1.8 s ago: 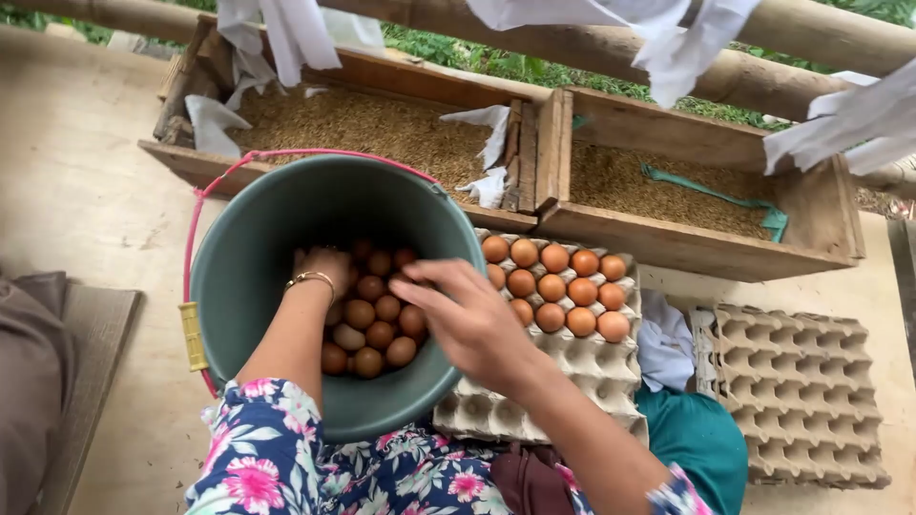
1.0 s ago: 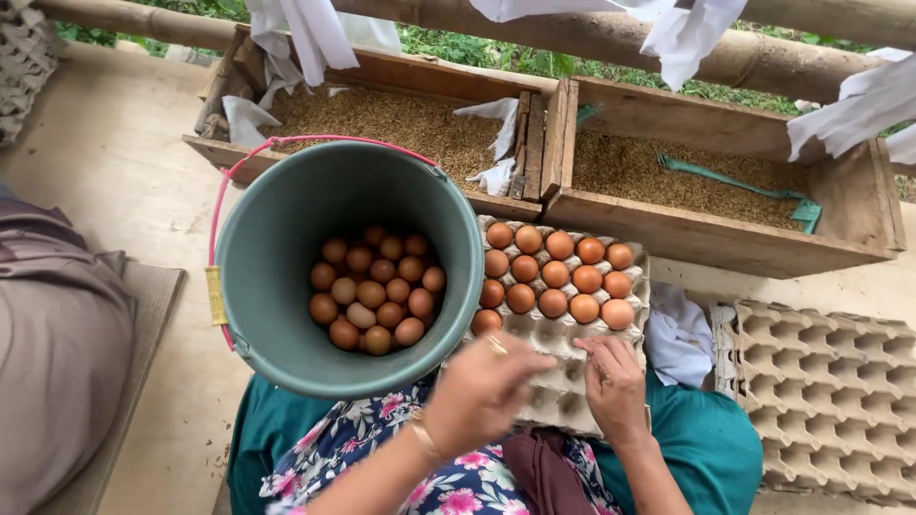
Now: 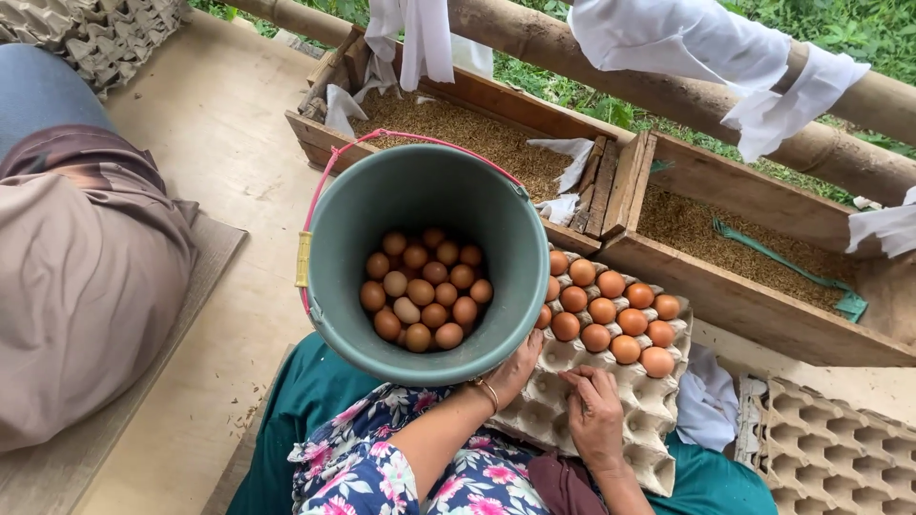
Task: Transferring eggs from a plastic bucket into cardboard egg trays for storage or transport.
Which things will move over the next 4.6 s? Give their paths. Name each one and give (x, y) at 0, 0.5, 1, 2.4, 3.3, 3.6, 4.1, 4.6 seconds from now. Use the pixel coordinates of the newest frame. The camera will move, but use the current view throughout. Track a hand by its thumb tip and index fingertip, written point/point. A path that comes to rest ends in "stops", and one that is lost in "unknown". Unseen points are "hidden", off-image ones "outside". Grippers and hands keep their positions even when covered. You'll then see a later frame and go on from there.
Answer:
brown egg: (555, 371) (569, 396) (448, 234) hidden hidden hidden hidden hidden
left hand: (533, 341)/(534, 332) (576, 411)/(575, 370) (408, 242)/(412, 227) (399, 239)/(401, 243) (397, 243)/(402, 247) (399, 244)/(403, 247) (401, 245)/(405, 244) (398, 237)/(401, 242)
right hand: (573, 395)/(560, 374) (601, 395)/(582, 369) (451, 253)/(446, 219) (397, 264)/(413, 243) (412, 251)/(416, 239) (406, 252)/(408, 225) (423, 252)/(419, 238) (439, 253)/(442, 260)

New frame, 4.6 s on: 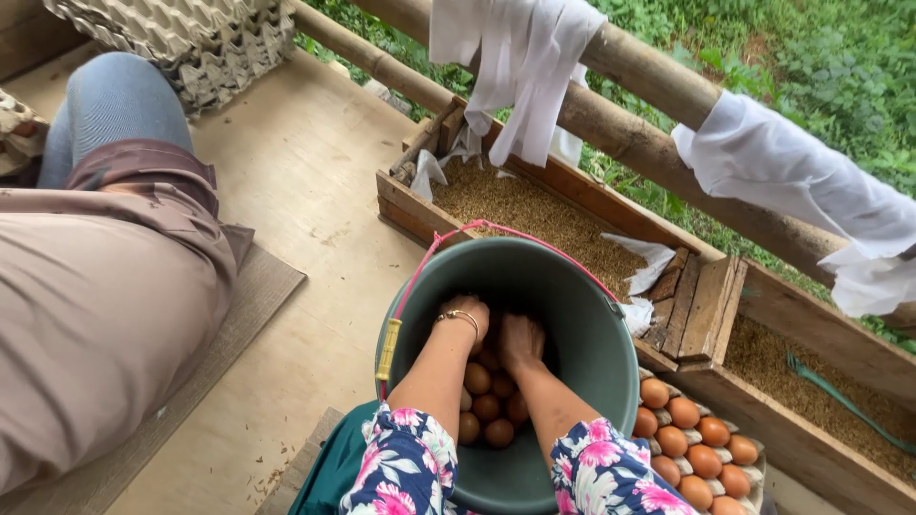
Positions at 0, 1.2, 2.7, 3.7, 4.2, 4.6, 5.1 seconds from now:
left hand: (474, 311)/(473, 314) (473, 319)/(474, 316) (496, 325)/(495, 324) (482, 315)/(483, 317) (482, 305)/(484, 310) (485, 308)/(487, 315) (486, 318)/(484, 317)
right hand: (507, 330)/(507, 336) (601, 367)/(601, 343) (601, 436)/(611, 402) (520, 327)/(514, 325) (519, 326)/(514, 323) (517, 320)/(514, 317) (518, 318)/(513, 314)

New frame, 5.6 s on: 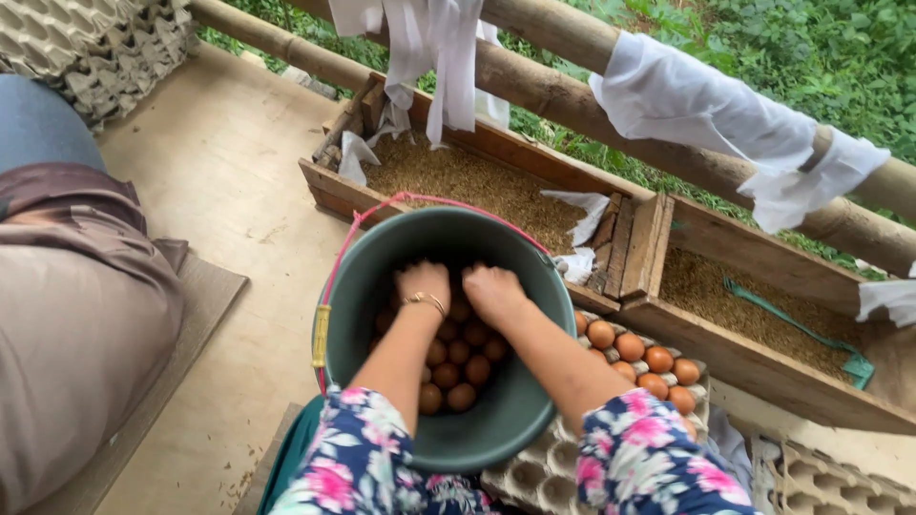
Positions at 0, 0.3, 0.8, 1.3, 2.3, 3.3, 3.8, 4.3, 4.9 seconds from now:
brown egg: hidden (599, 389) hidden hidden (486, 357) (410, 271) (416, 278) (453, 295) hidden
left hand: (430, 277)/(433, 282) (488, 346)/(494, 338) (587, 406)/(594, 383) (597, 383)/(597, 378) (500, 379)/(489, 344) (421, 282)/(396, 264) (426, 292)/(404, 268) (448, 317)/(443, 263) (433, 305)/(436, 267)
right hand: (478, 282)/(476, 283) (563, 331)/(579, 332) (623, 467)/(620, 453) (627, 457)/(621, 447) (613, 432)/(620, 398) (418, 326)/(427, 304) (443, 290)/(433, 281) (446, 307)/(439, 290) (491, 364)/(487, 326)

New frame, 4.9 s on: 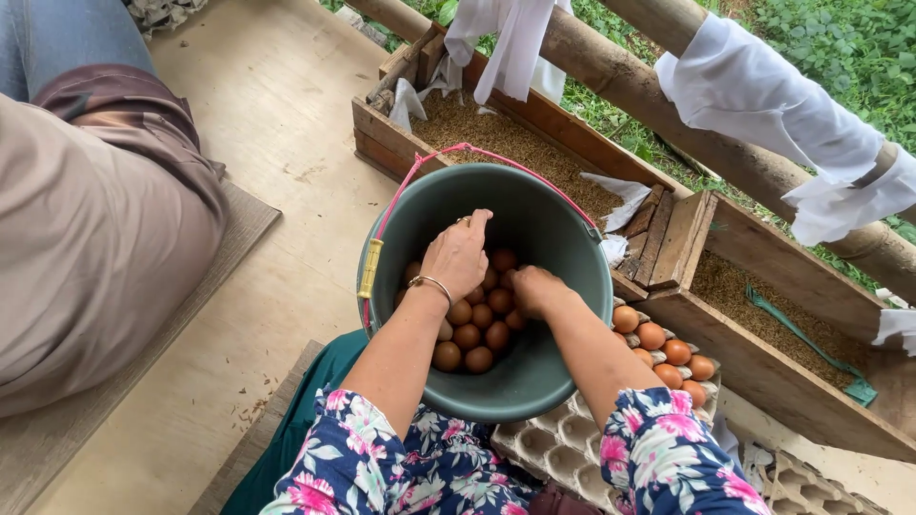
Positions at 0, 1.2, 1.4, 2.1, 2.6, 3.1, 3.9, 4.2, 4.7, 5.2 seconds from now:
brown egg: (665, 396) (665, 396) (665, 396) (665, 396) (665, 396) (665, 396) (657, 392) (669, 397) (691, 408) (564, 313)
left hand: (478, 252)/(487, 214) (468, 257)/(467, 256) (466, 245)/(467, 248) (488, 252)/(472, 249) (480, 243)/(473, 242) (659, 417)/(656, 408) (648, 403)/(655, 375) (667, 398)/(673, 385) (683, 402)/(685, 396) (561, 332)/(568, 302)
right hand: (515, 324)/(513, 288) (515, 281)/(513, 285) (517, 281)/(515, 285) (525, 278)/(520, 283) (515, 294)/(519, 264) (694, 415)/(702, 417) (680, 440)/(714, 407) (672, 427)/(695, 397) (683, 434)/(703, 406) (710, 431)/(718, 376)

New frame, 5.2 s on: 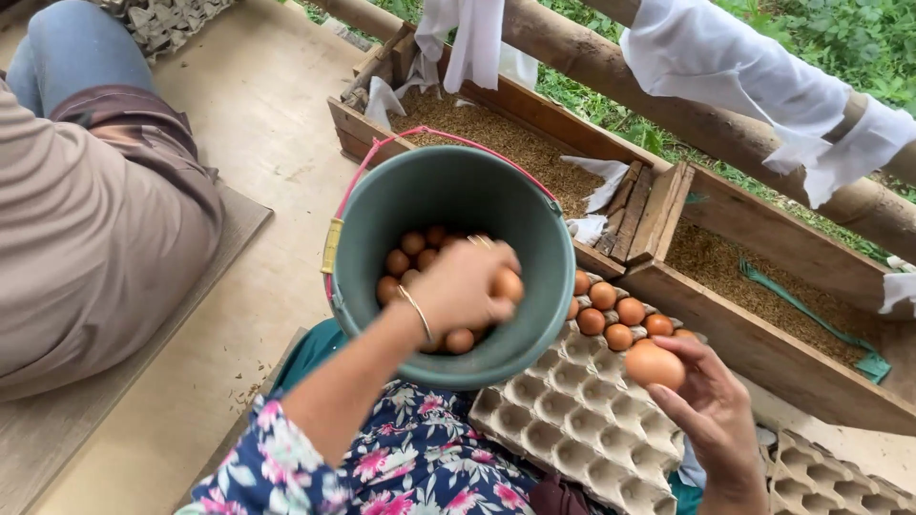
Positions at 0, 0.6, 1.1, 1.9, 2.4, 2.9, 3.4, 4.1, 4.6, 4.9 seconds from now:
brown egg: (505, 286) (415, 227) hidden hidden hidden hidden hidden hidden hidden hidden
brown egg: (654, 368) (464, 230) (442, 233) hidden hidden hidden hidden hidden hidden hidden
left hand: (502, 305)/(510, 276) (421, 245)/(406, 216) (415, 243)/(403, 214) (414, 247)/(401, 219) (414, 244)/(408, 223) (419, 247)/(422, 241) (417, 236)/(419, 234) (416, 230)/(421, 233) stops
right hand: (654, 397)/(663, 342) (451, 232)/(465, 217) (428, 245)/(439, 224) (457, 243)/(460, 228) (462, 232)/(454, 226) (469, 235)/(460, 229) (463, 242)/(459, 230) (468, 236)/(458, 232) (469, 239)/(459, 236) (455, 240)/(455, 236)

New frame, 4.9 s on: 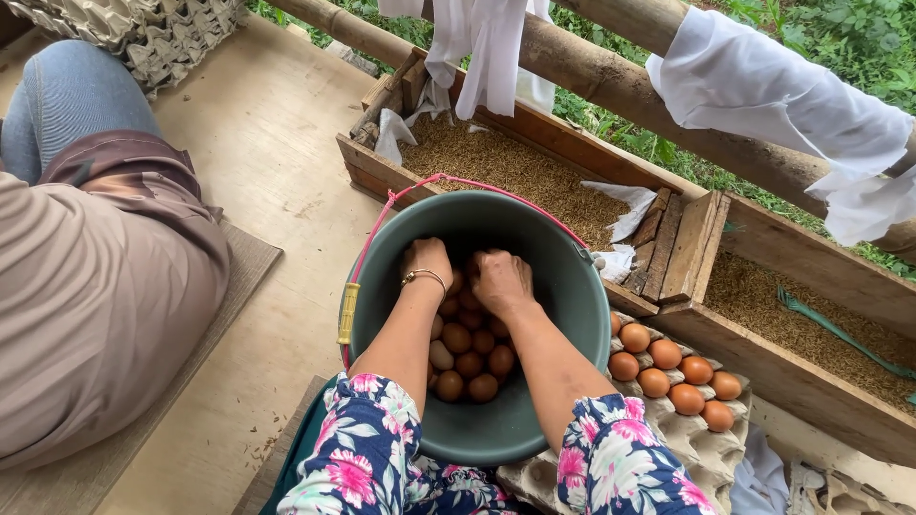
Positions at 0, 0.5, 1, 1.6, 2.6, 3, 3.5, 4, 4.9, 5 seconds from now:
brown egg: (726, 385) (726, 385) (726, 385) (726, 385) (726, 385) (726, 385) hidden hidden (753, 410) (762, 424)
left hand: (430, 263)/(434, 263) (432, 266)/(433, 268) (432, 264)/(434, 264) (430, 262)/(433, 263) (435, 257)/(436, 258) (618, 407)/(621, 390) (705, 380)/(725, 366) (713, 374)/(706, 367) (749, 424)/(760, 391) (759, 440)/(769, 404)
right hand: (477, 274)/(477, 268) (475, 299)/(472, 291) (478, 296)/(478, 285) (479, 293)/(474, 279) (468, 291)/(478, 276) (724, 424)/(725, 420) (696, 423)/(721, 391) (692, 423)/(713, 402) (715, 427)/(727, 396) (716, 421)/(716, 398)

